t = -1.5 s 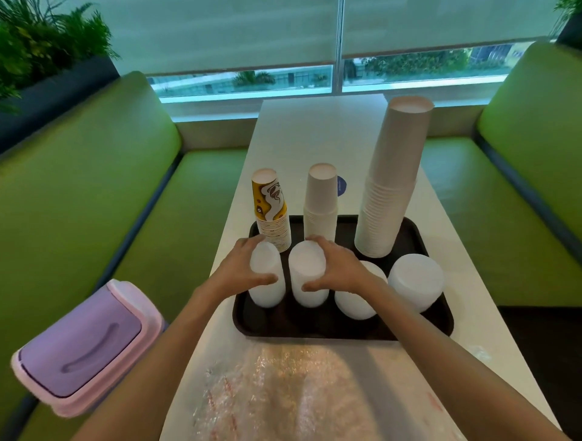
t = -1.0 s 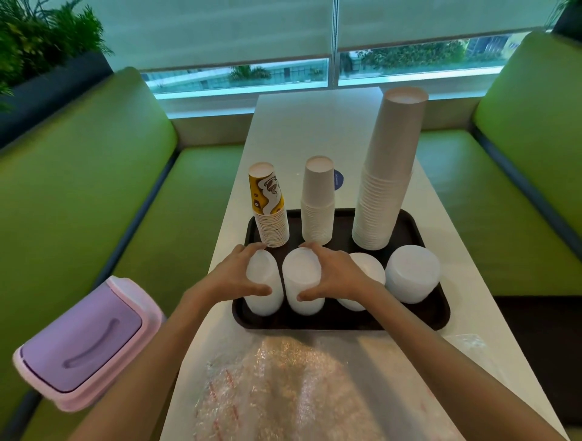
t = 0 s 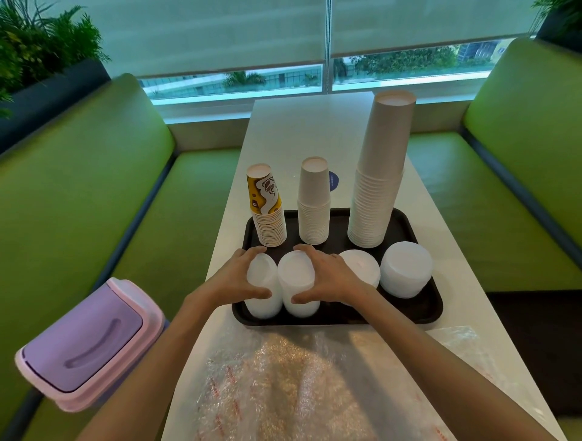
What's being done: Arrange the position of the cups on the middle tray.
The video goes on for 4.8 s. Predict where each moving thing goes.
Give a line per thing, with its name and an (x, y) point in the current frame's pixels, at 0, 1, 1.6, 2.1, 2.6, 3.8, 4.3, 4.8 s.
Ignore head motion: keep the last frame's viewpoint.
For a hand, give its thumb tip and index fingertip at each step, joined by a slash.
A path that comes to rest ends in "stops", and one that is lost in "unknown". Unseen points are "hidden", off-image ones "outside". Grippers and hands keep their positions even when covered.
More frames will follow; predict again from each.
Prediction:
short translucent plastic cup stack: (360, 272) (359, 281) (343, 269) (328, 261) (320, 255) stops
short translucent plastic cup stack: (406, 269) (404, 270) (395, 270) (364, 264) stops
yellow patterned paper cup stack: (266, 206) (266, 206) (266, 206) (266, 206) (266, 206) (266, 206) (270, 205) (311, 195)
small white paper cup stack: (314, 201) (314, 201) (314, 201) (314, 201) (316, 200) (348, 194) stops
large white paper cup stack: (381, 170) (381, 170) (381, 170) (381, 170) (381, 170) (395, 163) stops
left hand: (273, 291)/(267, 244) (367, 275)/(366, 237) (351, 279)/(358, 236) (331, 268)/(336, 226) (323, 182)/(314, 150) (357, 185)/(350, 139) (269, 197)/(264, 169) (320, 183)/(315, 154)
right hand: (290, 295)/(294, 244) (399, 282)/(412, 233) (392, 286)/(407, 247) (360, 280)/(375, 242) (374, 209)/(417, 177) (374, 193)/(419, 165) (385, 215)/(413, 208) (371, 242)/(382, 246)

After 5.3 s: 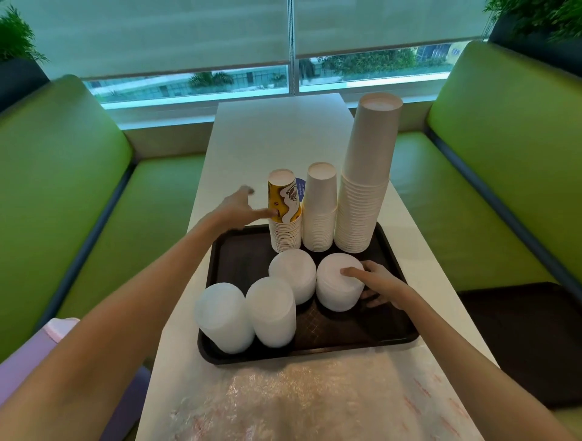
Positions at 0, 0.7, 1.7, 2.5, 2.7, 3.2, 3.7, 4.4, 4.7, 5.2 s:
short translucent plastic cup stack: (293, 275) (276, 269) (228, 271) stops
short translucent plastic cup stack: (340, 282) (321, 275) (275, 264) stops
yellow patterned paper cup stack: (285, 211) (285, 211) (285, 211) (285, 211) (285, 211) (285, 211) (285, 213) (289, 214) (310, 224) (338, 247)
small white paper cup stack: (319, 207) (319, 207) (319, 207) (319, 207) (319, 207) (319, 207) (318, 215) (327, 230) (359, 254) (381, 252)
left hand: (278, 212)/(253, 191) (296, 261)/(267, 253) (239, 262)/(219, 264) (238, 267)/(219, 268) (239, 268)/(218, 269) (264, 212)/(240, 175) (293, 191)/(284, 163) (292, 197)/(295, 169) (316, 204)/(320, 178) (356, 229)/(337, 185)
right hand: (341, 268)/(354, 266) (323, 265)/(335, 261) (283, 263)/(288, 256) (282, 268)/(291, 260) (281, 268)/(291, 261) (314, 226)/(318, 213) (318, 186)/(304, 160) (319, 223)/(311, 189) (357, 246)/(346, 211) (379, 272)/(416, 202)

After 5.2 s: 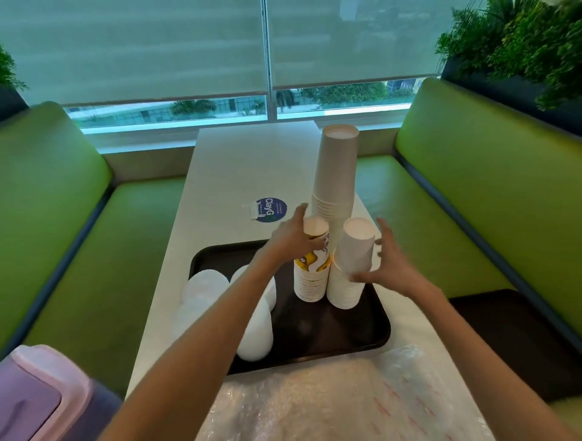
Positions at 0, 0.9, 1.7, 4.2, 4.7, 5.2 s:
yellow patterned paper cup stack: (312, 260) (329, 282) (328, 269) (347, 249) stops
small white paper cup stack: (351, 264) (365, 269) (368, 285) stops
left hand: (325, 243)/(308, 203) (345, 282)/(313, 258) (338, 280)/(316, 253) unknown
right hand: (348, 281)/(377, 217) (355, 296)/(367, 263) (364, 319)/(375, 280) unknown

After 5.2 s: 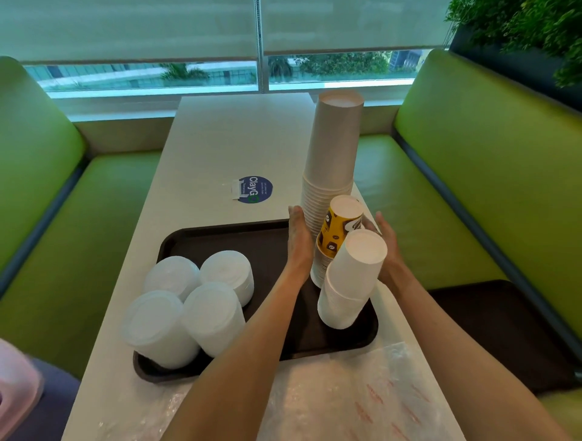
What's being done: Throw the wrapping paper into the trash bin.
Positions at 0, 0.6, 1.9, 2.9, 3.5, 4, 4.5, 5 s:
clear plastic wrapping sheet: (296, 402) (296, 402) (296, 402) outside (212, 438) (216, 440) (221, 433) (218, 421)
left hand: (297, 204)/(303, 209) (282, 323)/(290, 303) outside outside outside outside (152, 435)/(130, 397) (137, 401)/(123, 414)
right hand: (360, 205)/(351, 214) (411, 324)/(397, 311) outside/(232, 435) outside/(253, 397) (184, 424)/(198, 376) (193, 402)/(198, 400) (196, 397)/(194, 394) (211, 403)/(212, 397)

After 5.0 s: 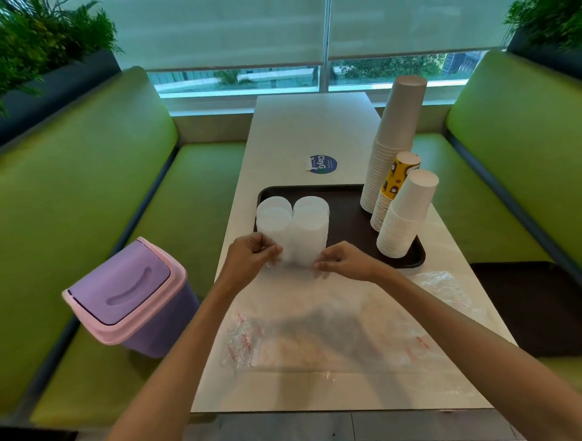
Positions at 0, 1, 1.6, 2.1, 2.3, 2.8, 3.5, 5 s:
clear plastic wrapping sheet: (309, 296) (345, 250) (342, 243) (351, 212) (350, 221) (343, 245) (347, 259) (147, 272)
left hand: (280, 250)/(275, 251) (316, 237)/(318, 240) (307, 220)/(307, 222) (306, 175)/(304, 177) (306, 180)/(305, 185) (318, 235)/(304, 225) (302, 253)/(313, 248) (133, 290)/(124, 295)
right hand: (315, 266)/(313, 267) (378, 229)/(369, 235) (389, 205)/(385, 207) (402, 167)/(395, 174) (397, 181)/(388, 185) (359, 233)/(359, 228) (379, 251)/(373, 243) (153, 259)/(154, 263)

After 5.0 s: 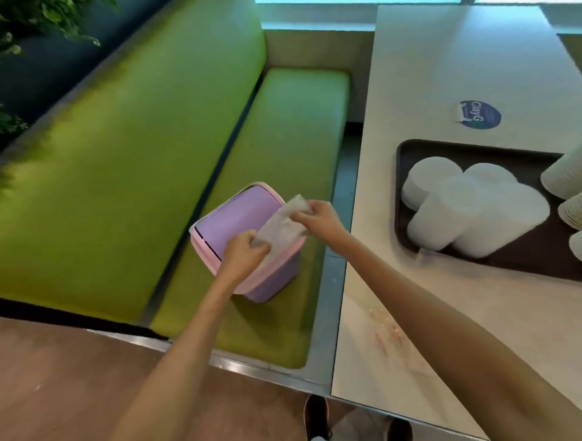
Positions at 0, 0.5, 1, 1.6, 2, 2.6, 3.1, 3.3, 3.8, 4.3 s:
clear plastic wrapping sheet: (282, 229) (262, 235) hidden hidden hidden hidden hidden hidden hidden hidden
clear plastic wrapping sheet: (496, 314) (496, 314) (496, 314) (496, 314) (496, 314) (496, 314) (470, 330) (475, 332) (482, 330) (467, 336)
purple swing lid of trash bin: (235, 221) (231, 210) (231, 202) (219, 207) stops
left hand: (265, 246)/(259, 251) (257, 242)/(253, 244) (247, 240)/(239, 230) (301, 238)/(298, 226) (398, 274)/(398, 265) (428, 271)/(406, 266) (448, 284)/(453, 282) (459, 292)/(475, 295) (464, 287)/(476, 290) (440, 281)/(408, 266)
right hand: (291, 216)/(295, 223) (267, 234)/(271, 236) (258, 245)/(259, 202) (317, 248)/(308, 244) (453, 277)/(440, 270) (497, 296)/(485, 285) (481, 288)/(481, 252) (472, 287)/(467, 268) (500, 283)/(499, 287) (498, 303)/(491, 302)

